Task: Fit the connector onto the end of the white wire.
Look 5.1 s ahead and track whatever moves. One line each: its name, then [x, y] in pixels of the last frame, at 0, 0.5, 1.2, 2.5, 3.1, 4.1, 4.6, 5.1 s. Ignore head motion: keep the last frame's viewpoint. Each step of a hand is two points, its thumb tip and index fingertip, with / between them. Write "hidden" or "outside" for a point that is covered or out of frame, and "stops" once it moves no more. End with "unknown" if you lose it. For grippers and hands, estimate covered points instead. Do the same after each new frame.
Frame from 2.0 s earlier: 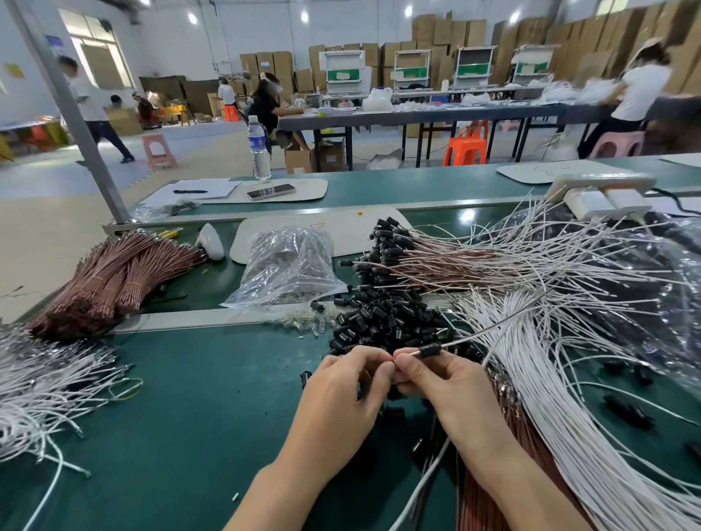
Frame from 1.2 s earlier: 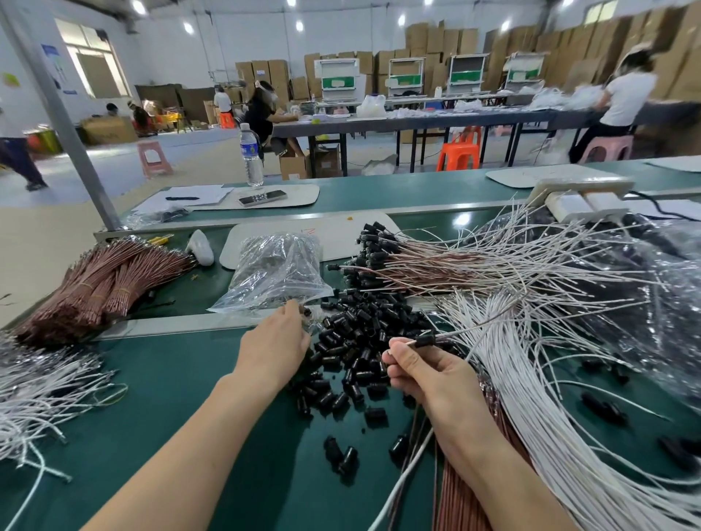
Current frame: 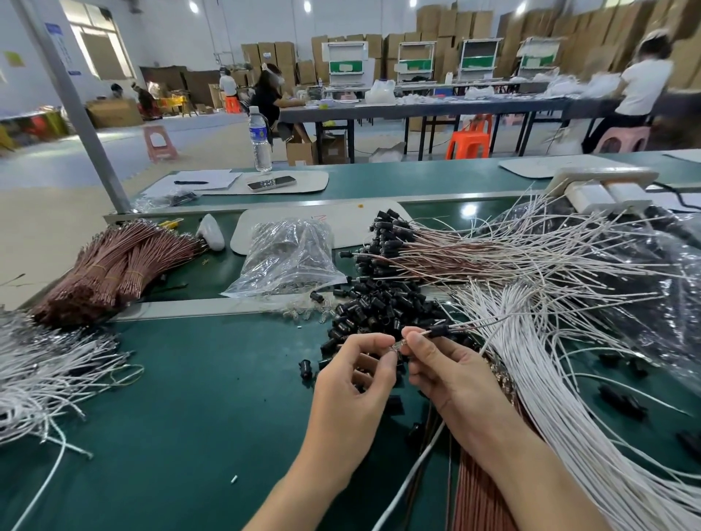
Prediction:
white and brown wire pair with black connector: [455, 327] [453, 333] [454, 336] [433, 325] [425, 336] [434, 349] [438, 338] [394, 299]
small metal clip: [393, 348] [393, 347] [392, 350] [374, 346] hidden hidden hidden hidden
left hand: [394, 353]/[399, 344] [389, 351]/[394, 341] [386, 360]/[392, 343] [381, 352]/[384, 347] [382, 361]/[388, 346] [372, 351]/[376, 370] [376, 345]/[373, 339] [304, 309]/[307, 301]
right hand: [412, 339]/[396, 331] [407, 342]/[393, 334] [408, 346]/[392, 337] [424, 326]/[402, 324] [402, 336]/[382, 347] [399, 350]/[385, 351] [417, 330]/[401, 321] [475, 291]/[450, 285]

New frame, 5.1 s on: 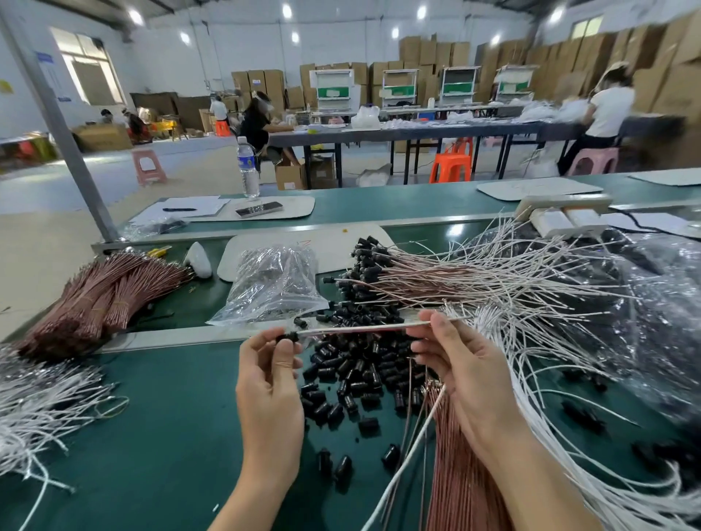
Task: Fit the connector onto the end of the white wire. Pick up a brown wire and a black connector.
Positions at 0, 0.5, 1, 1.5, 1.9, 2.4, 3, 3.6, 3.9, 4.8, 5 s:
white and brown wire pair with black connector: [367, 327] [434, 262] hidden hidden hidden hidden hidden hidden hidden hidden hidden
brown wire: hidden hidden hidden hidden [430, 433] [354, 306] [325, 336] [327, 342] [323, 342] [335, 356] [358, 342]
black connector: hidden hidden hidden hidden hidden hidden hidden [407, 328] [395, 330] [350, 358] [370, 342]
left hand: [283, 339]/[287, 332] [367, 231]/[337, 223] [458, 450]/[424, 460] [449, 434]/[438, 451] [437, 367]/[429, 378] [348, 313]/[340, 324] [293, 343]/[297, 339] [305, 350]/[308, 343] [305, 351]/[309, 343] [330, 363]/[334, 351] [316, 353]/[320, 347]
right hand: [439, 319]/[418, 313] [471, 238]/[473, 249] [470, 299]/[458, 289] [474, 311]/[464, 296] [497, 300]/[486, 287] [419, 324]/[409, 320] [408, 323]/[396, 310] [408, 330]/[402, 321] [399, 337]/[397, 325] [358, 363]/[350, 346] [378, 350]/[372, 332]

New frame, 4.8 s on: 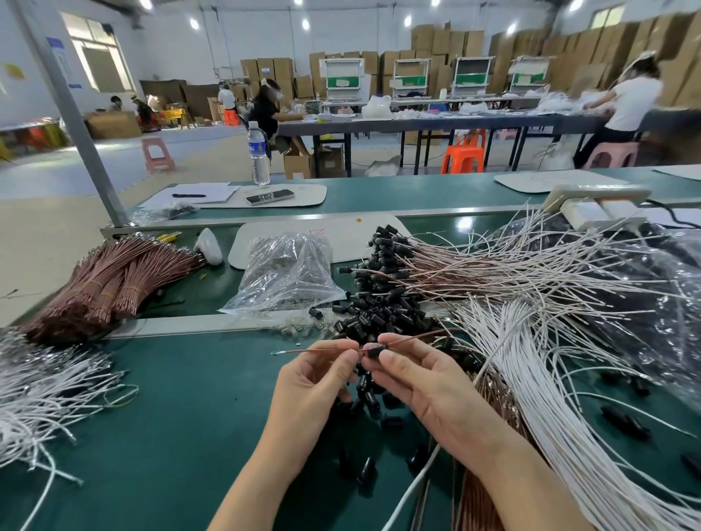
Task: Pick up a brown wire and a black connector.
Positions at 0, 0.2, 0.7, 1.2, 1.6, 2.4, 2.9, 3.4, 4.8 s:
brown wire: [359, 349] [383, 335] [454, 316] [583, 307] [589, 313] [581, 306] [569, 304] [562, 305] [472, 318]
black connector: [375, 351] [396, 335] [425, 320] [555, 307] [555, 316] [549, 310] [538, 310] [530, 311] [443, 327]
white wire: hidden hidden hidden hidden hidden [504, 365] [446, 408] [422, 346] [263, 388]
left hand: [354, 357]/[358, 344] [338, 346]/[343, 340] [357, 357]/[359, 351] [441, 348]/[442, 357] [478, 329]/[474, 350] [459, 268]/[463, 283] [435, 296]/[423, 315] [332, 235]/[338, 246] [370, 354]/[372, 346]
right hand: [385, 358]/[375, 339] [406, 345]/[397, 325] [432, 328]/[423, 311] [554, 310]/[558, 290] [554, 317]/[557, 299] [549, 313]/[546, 294] [538, 313]/[537, 293] [532, 315]/[531, 293] [447, 330]/[443, 313]

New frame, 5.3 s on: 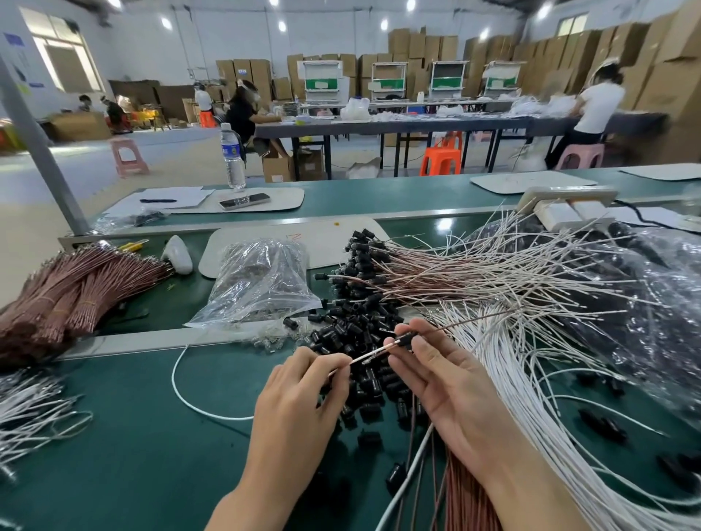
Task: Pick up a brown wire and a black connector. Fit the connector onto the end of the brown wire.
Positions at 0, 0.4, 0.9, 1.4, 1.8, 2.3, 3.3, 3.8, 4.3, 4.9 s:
brown wire: [436, 331] [434, 331] [429, 336] [429, 342] [415, 354] [417, 356] [411, 361] [414, 359] [415, 357] [400, 358]
black connector: [406, 339] [402, 341] [394, 346] [387, 350] [363, 368] [361, 368] [364, 378] [369, 372] [369, 375] [361, 368]
left hand: [344, 369]/[348, 361] [345, 372]/[349, 362] [344, 366]/[350, 368] [345, 371]/[353, 372] [358, 376]/[360, 360] [350, 369]/[353, 357] [356, 378]/[362, 363] [365, 383]/[366, 365] [360, 385]/[367, 360] [359, 379]/[358, 350]
right hand: [413, 343]/[402, 322] [409, 344]/[398, 326] [402, 349]/[393, 334] [394, 354]/[387, 338] [374, 364]/[365, 350] [375, 364]/[367, 363] [374, 374]/[369, 376] [377, 368]/[375, 376] [384, 366]/[371, 375] [364, 372]/[353, 360]

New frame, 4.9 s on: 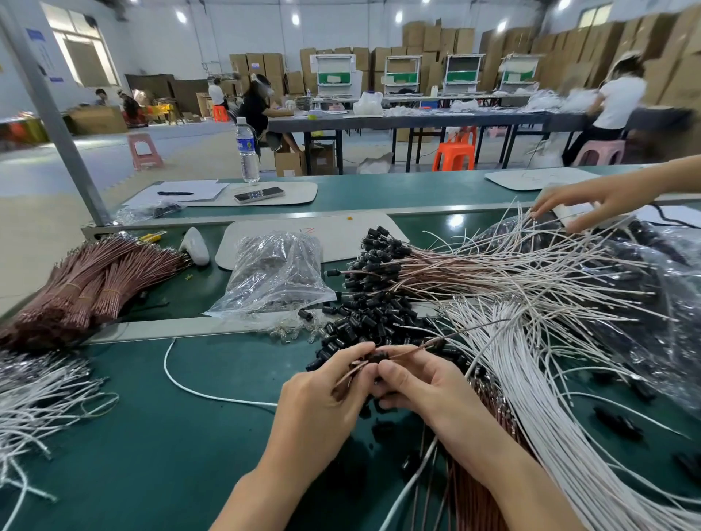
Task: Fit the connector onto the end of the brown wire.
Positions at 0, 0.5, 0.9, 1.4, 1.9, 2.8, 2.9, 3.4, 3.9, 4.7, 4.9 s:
brown wire: [416, 349] [423, 343] [423, 346] [425, 345] [390, 338] [382, 308] [378, 297] [465, 348] [483, 350] [485, 347] [469, 349]
black connector: [378, 358] [385, 354] [378, 359] [376, 358] [331, 337] [306, 318] [295, 317] [386, 355] [402, 347] [399, 351] [394, 353]
white wire: [243, 402] [244, 404] [247, 404] [260, 399] [390, 321] [393, 303] [389, 300] [465, 348] [483, 349] [474, 345] [475, 349]
left hand: [376, 368]/[375, 341] [369, 361]/[369, 363] [380, 374]/[372, 350] [372, 366]/[373, 351] [326, 350]/[328, 332] [297, 323]/[303, 317] [284, 322]/[294, 318] [377, 367]/[376, 337] [369, 361]/[374, 357] [372, 360]/[379, 354] [371, 360]/[381, 361]
right hand: [381, 361]/[370, 350] [390, 357]/[375, 345] [382, 357]/[369, 348] [395, 345]/[389, 343] [506, 305]/[500, 307] [461, 322]/[430, 354] [467, 317]/[420, 352] [401, 343]/[386, 333] [419, 334]/[402, 326] [411, 340]/[393, 330] [406, 342]/[388, 329]

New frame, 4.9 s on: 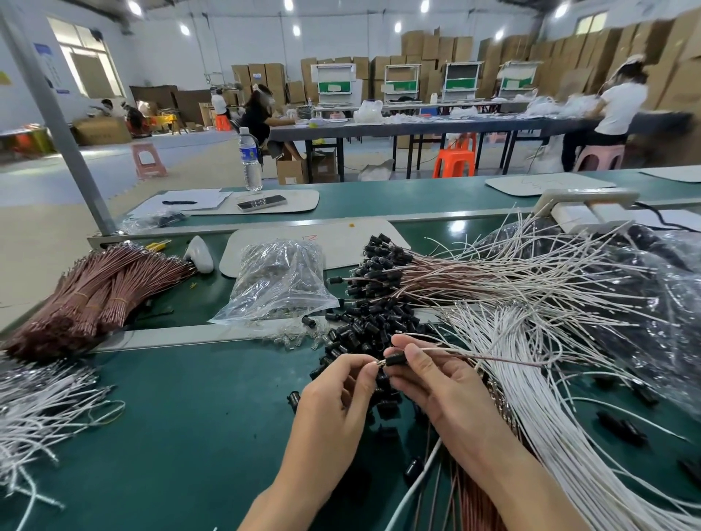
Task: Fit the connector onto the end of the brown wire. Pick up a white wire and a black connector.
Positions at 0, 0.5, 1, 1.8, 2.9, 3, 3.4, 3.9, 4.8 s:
brown wire: [471, 355] [475, 355] [465, 354] [454, 352] [475, 364] [475, 364] [475, 366] [484, 365] [483, 365]
black connector: [396, 359] [412, 359] [415, 359] [412, 364] [410, 366] [409, 368] [411, 366] [429, 357] [432, 358]
white wire: [476, 355] [480, 355] [471, 353] [452, 340] [450, 351] [450, 348] [451, 346] [473, 345] [479, 350]
left hand: [375, 366]/[384, 367] [379, 369]/[386, 372] [375, 367]/[382, 369] [374, 368]/[378, 382] [371, 370]/[374, 381] [369, 371]/[373, 383] [373, 370]/[376, 378] [314, 329]/[318, 324] [370, 367]/[375, 356]
right hand: [409, 348]/[390, 335] [392, 365]/[392, 346] [390, 365]/[390, 347] [383, 369]/[376, 355] [378, 372]/[370, 371] [375, 375]/[370, 374] [380, 370]/[371, 371] [395, 356]/[386, 358] [402, 356]/[389, 358]

